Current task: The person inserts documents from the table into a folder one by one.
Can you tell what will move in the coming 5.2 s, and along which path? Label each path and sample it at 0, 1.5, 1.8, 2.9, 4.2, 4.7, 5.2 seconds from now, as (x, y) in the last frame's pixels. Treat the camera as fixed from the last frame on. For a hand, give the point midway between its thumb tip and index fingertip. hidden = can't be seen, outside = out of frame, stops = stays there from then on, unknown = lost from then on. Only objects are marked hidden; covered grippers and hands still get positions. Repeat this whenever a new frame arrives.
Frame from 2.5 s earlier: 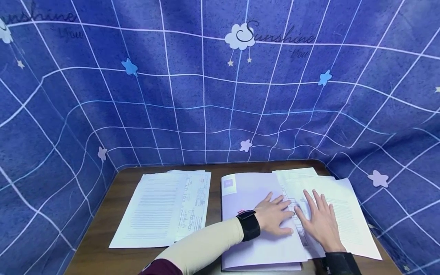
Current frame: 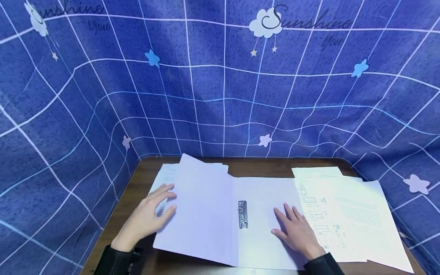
left hand: (173, 202) (216, 209) (221, 215) (232, 214) (237, 213) stops

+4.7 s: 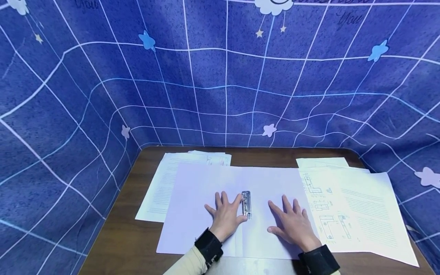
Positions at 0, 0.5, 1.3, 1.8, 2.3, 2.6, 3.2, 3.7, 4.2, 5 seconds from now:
left hand: (241, 206) (241, 207) (239, 202) (238, 188) (241, 183) (240, 183) (240, 183) (235, 194) (233, 217) (236, 218)

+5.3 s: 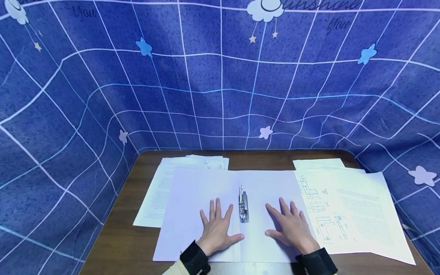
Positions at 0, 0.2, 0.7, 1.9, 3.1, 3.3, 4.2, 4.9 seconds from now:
right hand: (261, 219) (262, 219) (268, 214) (291, 199) (324, 199) (327, 201) (329, 207) (327, 206)

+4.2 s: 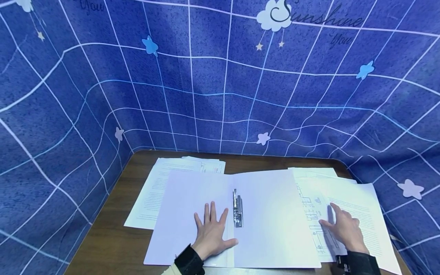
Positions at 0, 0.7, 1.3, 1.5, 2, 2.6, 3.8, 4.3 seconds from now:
technical drawing sheet with red stamp: (322, 218) (322, 218) (322, 218) (322, 218) (319, 217) (323, 213) (346, 185) (315, 193)
right hand: (322, 214) (321, 213) (321, 213) (323, 211) (330, 218) (343, 211) (383, 188) (346, 191)

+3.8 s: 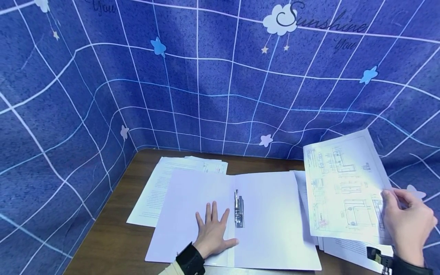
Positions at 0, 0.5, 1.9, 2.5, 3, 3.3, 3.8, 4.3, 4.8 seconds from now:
technical drawing sheet with red stamp: (347, 188) (317, 195) (271, 211) (272, 215) stops
right hand: (385, 191) (347, 193) (297, 205) (295, 209) (294, 211) (294, 212) (294, 214) (290, 217) (290, 218)

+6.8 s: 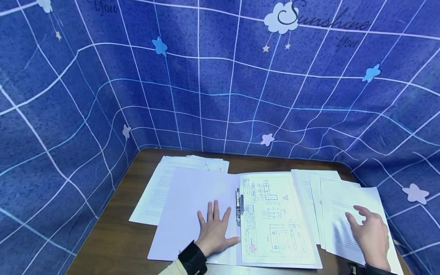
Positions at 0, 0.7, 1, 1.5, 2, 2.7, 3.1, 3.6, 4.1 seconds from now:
right hand: (348, 211) (372, 226) (381, 229) (385, 230) (384, 230) (384, 229) (381, 231) (378, 234) (375, 235)

